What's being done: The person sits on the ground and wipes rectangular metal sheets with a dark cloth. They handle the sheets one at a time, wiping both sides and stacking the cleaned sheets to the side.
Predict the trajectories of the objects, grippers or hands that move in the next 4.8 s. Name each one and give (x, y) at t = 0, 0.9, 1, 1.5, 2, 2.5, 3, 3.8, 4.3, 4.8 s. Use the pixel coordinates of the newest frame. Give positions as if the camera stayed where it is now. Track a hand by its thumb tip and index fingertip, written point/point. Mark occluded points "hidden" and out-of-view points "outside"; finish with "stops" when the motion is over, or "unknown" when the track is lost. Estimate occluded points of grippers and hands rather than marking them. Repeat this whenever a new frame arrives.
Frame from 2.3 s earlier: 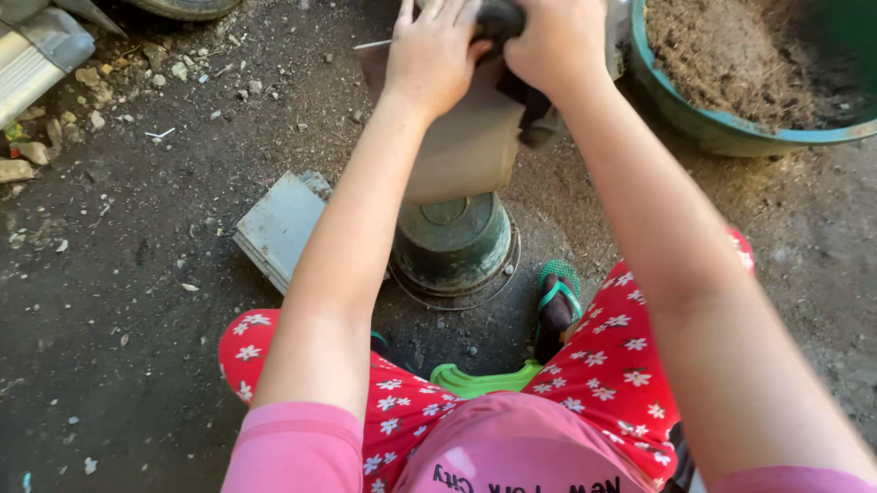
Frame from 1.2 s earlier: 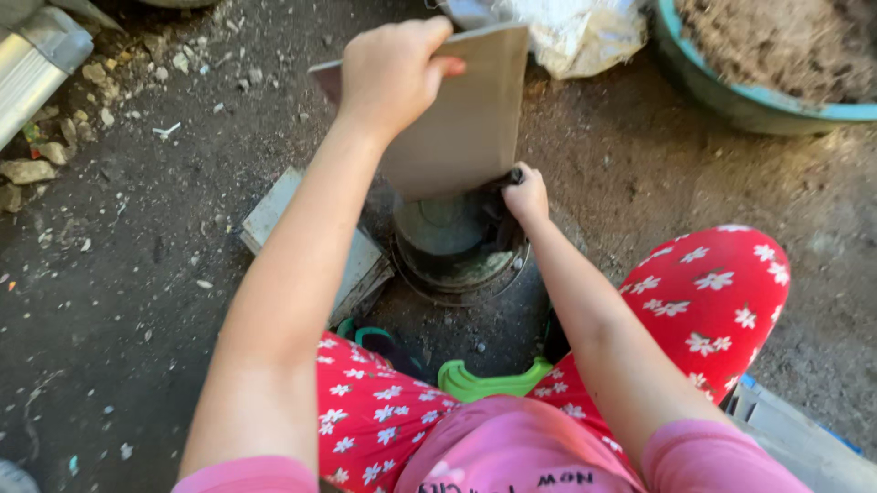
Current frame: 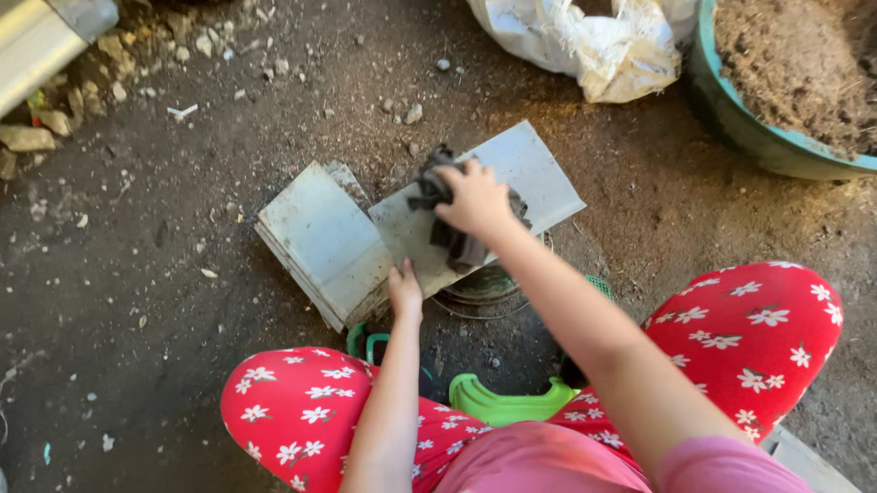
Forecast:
dark cloth: (459, 212) (584, 104) (494, 133) (585, 169) (609, 157) (690, 150) (681, 178) (553, 171) (484, 223) (596, 121)
rectangular metal sheet: (480, 208) (489, 214) (483, 220) (492, 227) (487, 229) (496, 228) (480, 225) (460, 232) (477, 237) (489, 232)
left hand: (405, 255)/(403, 261) (413, 260)/(403, 263) (410, 260)/(404, 264) (406, 263)/(399, 260) (470, 175)/(479, 188) (524, 118)/(540, 115) (521, 282)/(517, 286) (391, 277)/(396, 280) (387, 276)/(387, 282) (405, 265)/(406, 273)
right hand: (442, 212)/(437, 174) (571, 130)/(564, 113) (496, 182)/(487, 163) (573, 180)/(566, 165) (621, 145)/(620, 115) (667, 148)/(671, 116) (699, 160)/(707, 133) (559, 180)/(545, 153) (474, 269)/(455, 249) (574, 142)/(555, 120)

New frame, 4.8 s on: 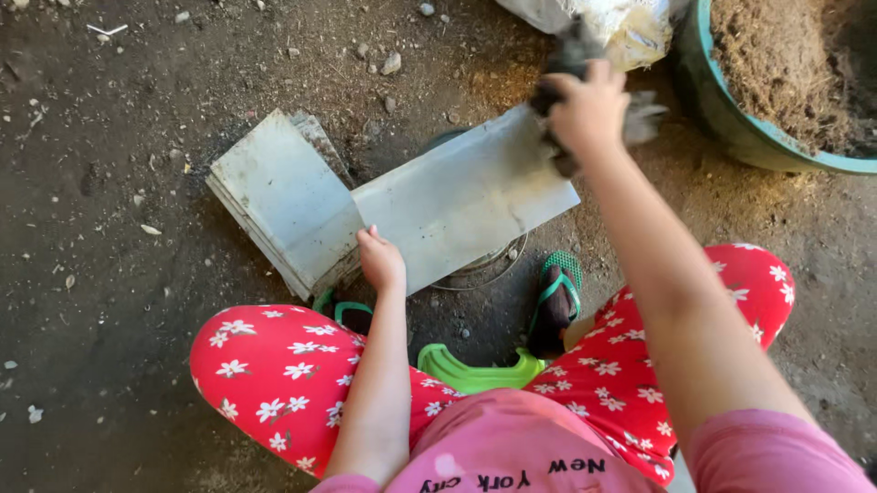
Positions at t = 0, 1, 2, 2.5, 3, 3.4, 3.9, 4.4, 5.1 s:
dark cloth: (586, 93) (598, 120) (584, 128) (572, 56) (446, 190) (464, 194) stops
rectangular metal sheet: (463, 199) (453, 194) (379, 125) (414, 54) (296, 2) (439, 29) outside outside outside
left hand: (373, 227)/(373, 234) (357, 205)/(361, 213) (267, 162)/(276, 168) (307, 162)/(308, 167) (311, 142)/(305, 141) (365, 145)/(365, 130) (384, 145)/(383, 137) (388, 150)/(390, 144) (349, 160)/(347, 149)
right hand: (560, 112)/(543, 86) (603, 105)/(593, 80) (612, 97)/(606, 62) (592, 51)/(587, 35) (457, 210)/(448, 172) (485, 107)/(483, 81) outside outside outside

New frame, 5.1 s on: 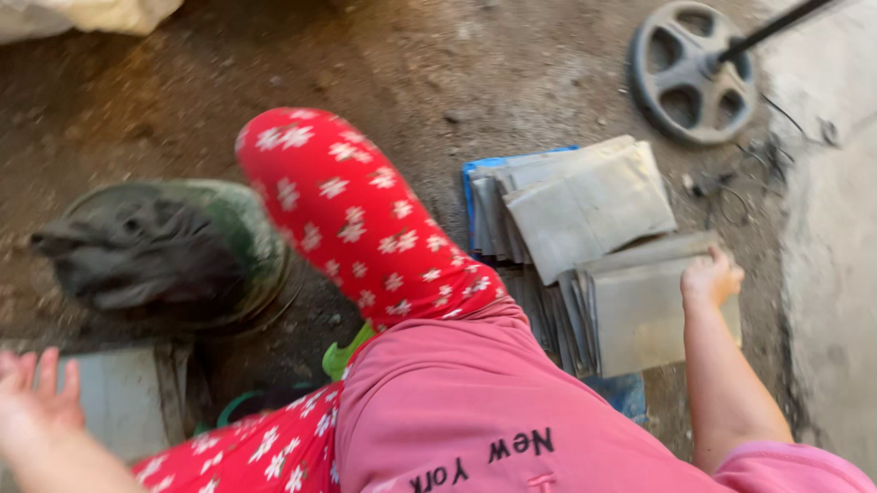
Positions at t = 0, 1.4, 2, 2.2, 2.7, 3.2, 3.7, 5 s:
dark cloth: (144, 253) (144, 253) (144, 253) (144, 253) (135, 252) (151, 131) (77, 310) (106, 221)
rectangular metal sheet: (110, 404) outside outside outside outside outside (131, 243) (168, 267)
left hand: (11, 351)/outside (171, 388)/(151, 425) (125, 330)/(133, 325) (108, 339)/(139, 320) (61, 378)/(76, 388) (77, 381)/(62, 382) (170, 330)/(166, 323) (170, 364)/(168, 360)
right hand: (695, 255)/(709, 244) (149, 282)/(115, 268) (150, 285)/(116, 272) (151, 286)/(117, 272) (141, 289)/(106, 271) (129, 120)/(92, 90) (99, 318)/(46, 314) (112, 245)/(82, 250)

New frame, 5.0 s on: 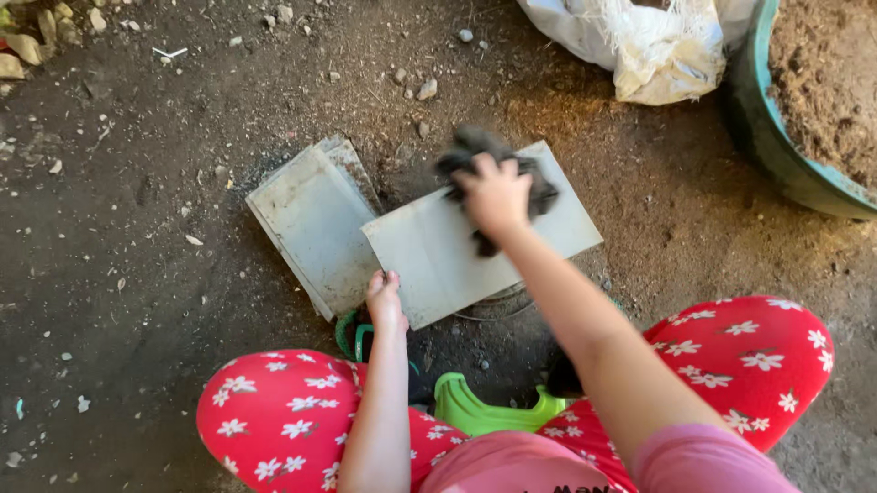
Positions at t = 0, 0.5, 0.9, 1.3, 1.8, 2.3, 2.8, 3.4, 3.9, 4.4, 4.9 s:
dark cloth: (493, 185) (593, 147) (560, 199) (711, 124) (738, 136) (701, 140) (740, 155) (723, 162) (493, 216) (519, 177) (592, 148)
rectangular metal sheet: (477, 236) (481, 230) (464, 214) (478, 213) (478, 213) (478, 213) (476, 209) (450, 180) (478, 243) (479, 252) (482, 237)
left hand: (393, 269)/(393, 264) (394, 259)/(394, 256) (385, 250)/(383, 245) (453, 209)/(462, 201) (613, 110)/(649, 114) (663, 53)/(666, 55) (545, 217)/(553, 196) (335, 93)/(331, 90) (363, 235)/(371, 237) (370, 253)/(379, 252) (371, 250)/(387, 254)
right hand: (476, 196)/(460, 181) (552, 189)/(543, 160) (540, 239)/(531, 216) (711, 148)/(708, 112) (709, 146)/(704, 109) (706, 154)/(709, 109) (757, 143)/(770, 99) (733, 142)/(738, 105) (491, 225)/(470, 198) (487, 189)/(478, 165) (582, 154)/(574, 126)

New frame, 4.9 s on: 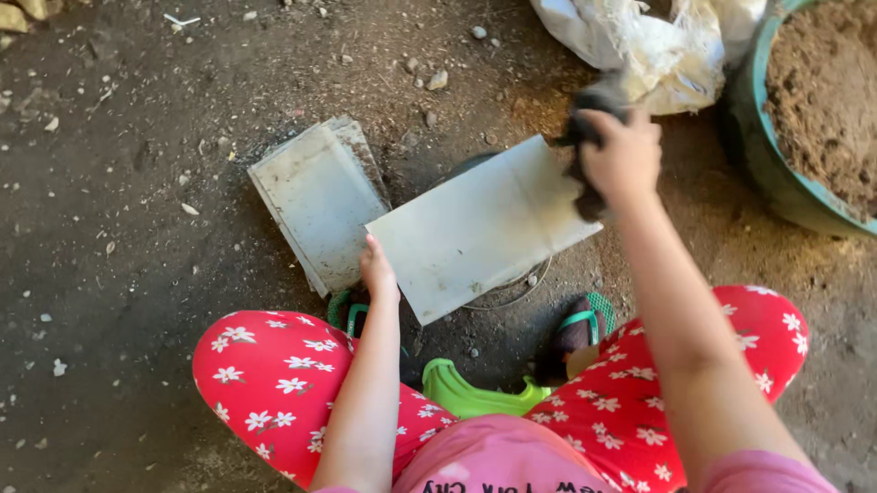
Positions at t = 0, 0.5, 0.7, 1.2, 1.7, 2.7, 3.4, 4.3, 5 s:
dark cloth: (598, 144) (515, 221) (604, 195) (657, 79) (545, 108) (627, 155) (710, 83) (680, 82) (618, 195)
rectangular metal sheet: (482, 227) (472, 228) (472, 223) (478, 151) (455, 175) (491, 134) (541, 107) (592, 135) (460, 113)
left hand: (371, 233)/(386, 239) (380, 242)/(385, 236) (381, 238)/(386, 233) (379, 168)/(380, 167) (377, 183)/(378, 183) (381, 178)/(365, 176) (511, 179)/(525, 150) (510, 40)/(500, 26) (356, 106)/(354, 111)
right hand: (586, 149)/(581, 121) (492, 260)/(490, 234) (588, 210)/(593, 187) (670, 77)/(679, 27) (547, 146)/(534, 107) (627, 122)/(629, 96) (656, 43)/(652, 12) (710, 41)/outside (642, 162)/(647, 138)

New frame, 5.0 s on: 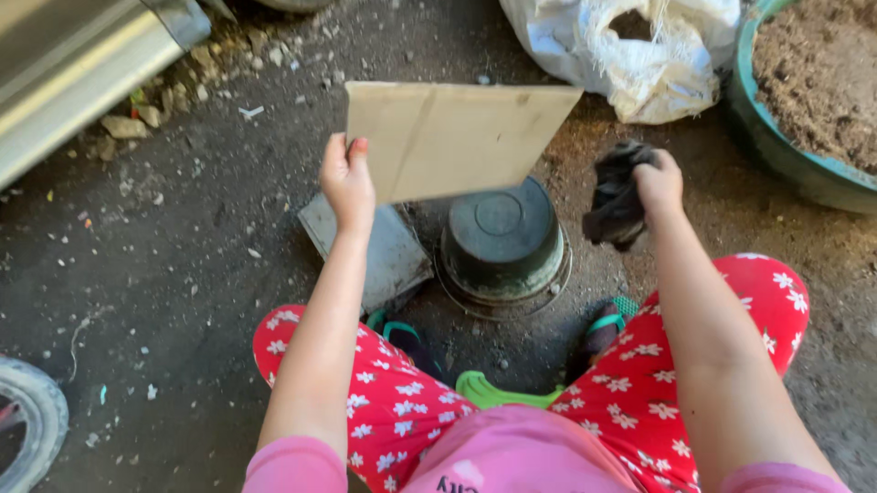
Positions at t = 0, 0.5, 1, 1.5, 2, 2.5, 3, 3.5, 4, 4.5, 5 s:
dark cloth: (619, 196) (625, 215) (498, 183) (482, 204) (526, 168) (586, 200) (657, 198) (636, 209) (554, 201) (540, 211) (492, 247)
rectangular metal sheet: (449, 137) (507, 203) (482, 213) (509, 224) (504, 226) (488, 224) (504, 247) (504, 244) (486, 217) (493, 226) (496, 220)
left hand: (368, 144)/(367, 149) (431, 254)/(442, 244) (438, 251)/(442, 250) (442, 279)/(442, 277) (442, 280)/(441, 277) (434, 277)/(434, 275) (400, 234)/(366, 245) (502, 303)/(498, 294) (447, 280)/(451, 284) (447, 291)/(449, 288) (453, 288)/(444, 283)
right hand: (635, 162)/(636, 140) (643, 179)/(646, 160) (508, 167)/(498, 143) (474, 224)/(466, 197) (498, 187)/(496, 164) (563, 227)/(562, 206) (667, 178)/(677, 160) (645, 180)/(654, 164) (560, 201)/(553, 179) (534, 234)/(529, 221) (485, 279)/(475, 266)

